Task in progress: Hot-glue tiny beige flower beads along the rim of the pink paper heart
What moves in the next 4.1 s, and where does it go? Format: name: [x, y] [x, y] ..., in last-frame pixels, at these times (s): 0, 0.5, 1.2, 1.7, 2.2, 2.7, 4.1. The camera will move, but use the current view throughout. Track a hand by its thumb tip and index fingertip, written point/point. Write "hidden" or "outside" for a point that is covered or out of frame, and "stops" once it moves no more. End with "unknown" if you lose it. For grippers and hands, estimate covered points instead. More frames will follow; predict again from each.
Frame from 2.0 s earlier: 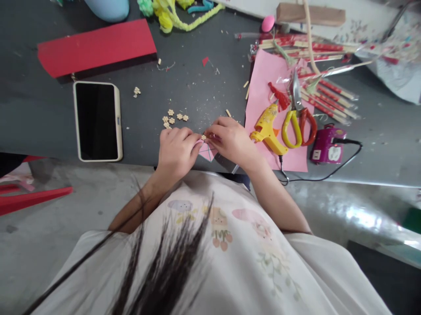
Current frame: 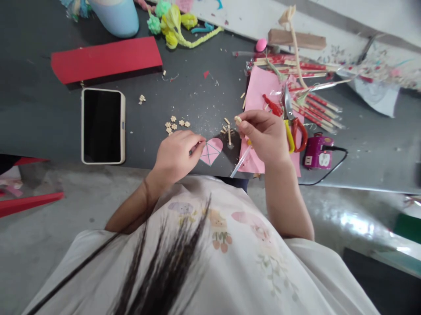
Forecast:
glued strip of beige flower beads: [238, 120] [238, 123] [231, 127] [248, 121] [248, 123] [250, 118] [236, 132]
left hand: [203, 142]/[203, 143] [207, 130]/[209, 131] [200, 130]/[205, 129] [204, 134]/[208, 133] [229, 116]/[232, 120] [239, 131]/[239, 129] [222, 23]/[213, 32]
right hand: [237, 122]/[236, 120] [241, 124]/[235, 125] [230, 130]/[229, 128] [247, 124]/[247, 123] [248, 126]/[246, 123] [252, 122]/[247, 116] [237, 135]/[234, 131]

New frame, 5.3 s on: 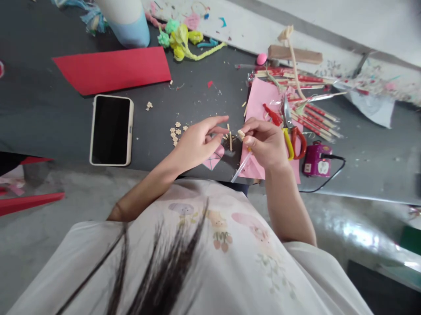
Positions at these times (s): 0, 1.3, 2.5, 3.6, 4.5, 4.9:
glued strip of beige flower beads: [241, 135] [238, 134] [227, 143] [224, 144] [228, 143] [232, 138]
left hand: [223, 137]/[230, 119] [231, 139]/[231, 142] [231, 146]/[223, 150] [223, 145]/[218, 154] [225, 143]/[220, 149] [219, 142]/[215, 148]
right hand: [241, 140]/[239, 134] [236, 138]/[235, 134] [232, 146]/[227, 144] [232, 147]/[224, 146] [232, 145]/[229, 143] [238, 140]/[234, 138]

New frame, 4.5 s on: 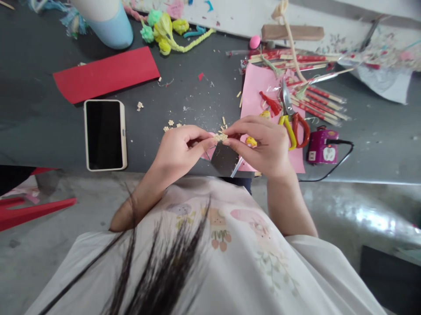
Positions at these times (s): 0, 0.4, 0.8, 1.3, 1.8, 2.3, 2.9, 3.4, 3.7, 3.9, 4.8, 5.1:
glued strip of beige flower beads: [221, 137] [225, 132] [224, 142] [209, 157] [207, 156] [211, 160] [211, 159] [212, 153] [210, 148] stops
left hand: [218, 138]/[214, 145] [212, 138]/[210, 144] [175, 102]/[176, 103] [190, 124]/[196, 121] [196, 136]/[194, 141] [210, 145]/[205, 148] [173, 77]/[174, 81] [190, 122]/[202, 111] [206, 157]/[198, 156] [208, 159]/[198, 153] [203, 151]/[199, 153] [196, 146]/[196, 144]
right hand: [225, 139]/[222, 138] [231, 134]/[227, 132] [229, 144]/[227, 141] [213, 157]/[208, 154] [211, 157]/[205, 152] [214, 161]/[210, 158] [213, 160]/[211, 158] [218, 154]/[213, 153] [217, 148]/[212, 147] [214, 147]/[210, 146] [215, 148]/[211, 148] [215, 149]/[212, 149]

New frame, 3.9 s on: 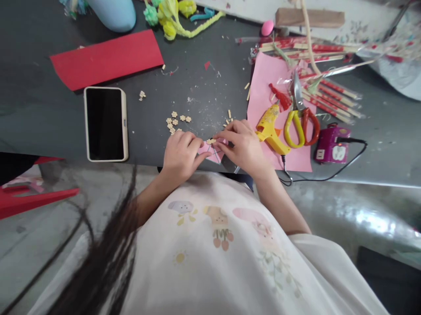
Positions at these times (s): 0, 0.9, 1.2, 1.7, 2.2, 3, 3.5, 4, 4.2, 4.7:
left hand: [211, 153]/[201, 147] [206, 145]/[202, 147] [199, 140]/[199, 138] [176, 102]/[183, 104] [180, 72]/[163, 52] [202, 142]/[200, 142] [204, 146]/[206, 144] stops

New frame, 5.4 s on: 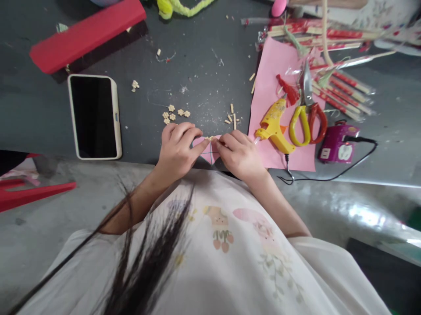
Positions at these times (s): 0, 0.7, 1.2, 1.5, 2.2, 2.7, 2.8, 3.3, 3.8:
single beige flower bead: [187, 114] [187, 114] [187, 114] [187, 114] [187, 114] [187, 114] [187, 114] [187, 114] [203, 137]
left hand: [204, 146]/[209, 144] [203, 147]/[209, 143] [204, 145]/[207, 141] [203, 146]/[208, 142] [202, 146]/[208, 144] [168, 121]/[175, 121] [171, 116]/[175, 117] [190, 115]/[186, 117] [202, 135]/[201, 139]
right hand: [218, 144]/[213, 150] [217, 142]/[211, 139] [215, 139]/[212, 140] [214, 139]/[212, 141] [214, 144]/[210, 142] stops

